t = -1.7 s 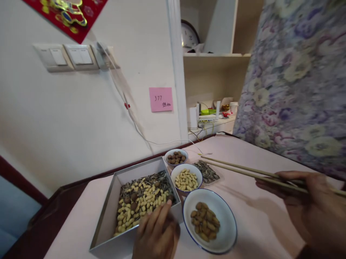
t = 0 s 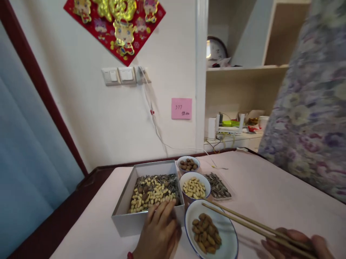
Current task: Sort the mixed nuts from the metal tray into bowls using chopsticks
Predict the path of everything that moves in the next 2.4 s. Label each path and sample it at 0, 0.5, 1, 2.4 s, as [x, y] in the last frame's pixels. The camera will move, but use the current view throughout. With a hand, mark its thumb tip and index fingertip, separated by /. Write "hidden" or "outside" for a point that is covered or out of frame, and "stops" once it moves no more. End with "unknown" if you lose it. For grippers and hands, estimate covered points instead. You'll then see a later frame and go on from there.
pair of wooden chopsticks: hidden [186, 176] [179, 174] [193, 176]
left hand: [178, 226]/[175, 227] [177, 219]/[179, 215] [177, 216]/[180, 217] [175, 216]/[179, 220]

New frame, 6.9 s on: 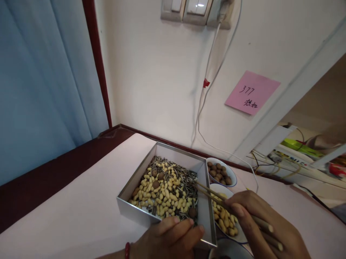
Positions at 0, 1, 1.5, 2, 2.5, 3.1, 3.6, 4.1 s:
pair of wooden chopsticks: [227, 205] [227, 194] [247, 203] [270, 214] [212, 191] [222, 197] [242, 209] [265, 223]
left hand: [196, 244]/[195, 248] [197, 252]/[193, 250] [195, 256]/[191, 253] [197, 256]/[191, 253] [196, 250]/[192, 250] [195, 247]/[194, 249] [194, 254]/[189, 251] [197, 255]/[191, 254]
right hand: [235, 206]/[225, 206] [239, 196]/[230, 197] unknown

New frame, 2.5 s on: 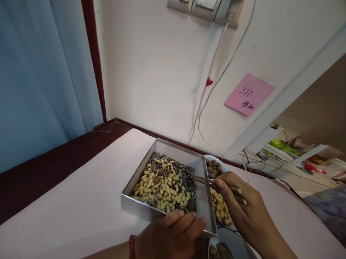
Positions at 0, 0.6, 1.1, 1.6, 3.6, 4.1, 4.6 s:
pair of wooden chopsticks: [215, 186] [226, 191] [244, 201] [263, 212] hidden [246, 196] [215, 183]
right hand: [217, 180]/[215, 192] [233, 193]/[227, 199] unknown

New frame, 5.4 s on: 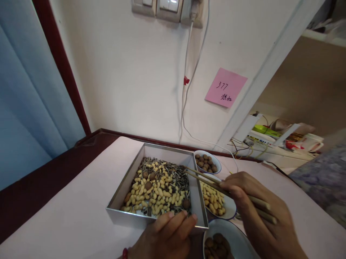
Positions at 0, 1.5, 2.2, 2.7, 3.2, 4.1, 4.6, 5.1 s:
pair of wooden chopsticks: [223, 188] [206, 192] [264, 195] [323, 198] [246, 201] [227, 197] [238, 197] [251, 196]
right hand: [231, 187]/[223, 193] [208, 187]/[210, 204] unknown

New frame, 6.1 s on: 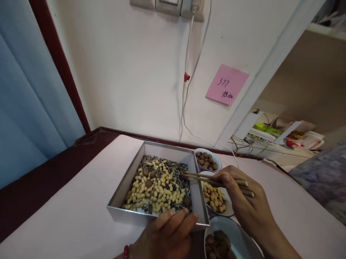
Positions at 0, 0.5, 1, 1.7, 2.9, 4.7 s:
pair of wooden chopsticks: [215, 181] [310, 197] [281, 194] [205, 179] [293, 198] [297, 197]
left hand: [189, 232]/[190, 236] [193, 242]/[189, 233] [193, 240]/[189, 233] [192, 235]/[190, 236] [193, 240]/[187, 234] [192, 239]/[188, 234]
right hand: [222, 172]/[214, 182] outside/[334, 205] [322, 200]/[292, 196] [208, 171]/[208, 185] [342, 202]/[306, 194] [338, 213]/[310, 202]

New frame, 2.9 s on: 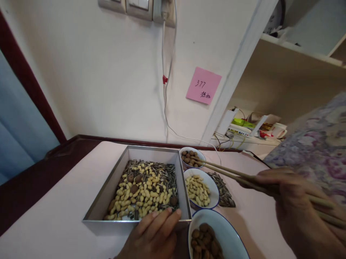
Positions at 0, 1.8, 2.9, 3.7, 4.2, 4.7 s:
pair of wooden chopsticks: [254, 184] [258, 182] [186, 177] [188, 176] [189, 175] [184, 174]
left hand: [178, 240]/[174, 235] [177, 239]/[174, 235] [176, 234]/[174, 237] [175, 235]/[174, 237] [176, 232]/[177, 233] [176, 231]/[178, 232]
right hand: [285, 181]/[263, 179] [285, 191]/[267, 185] [188, 168]/[187, 180] unknown

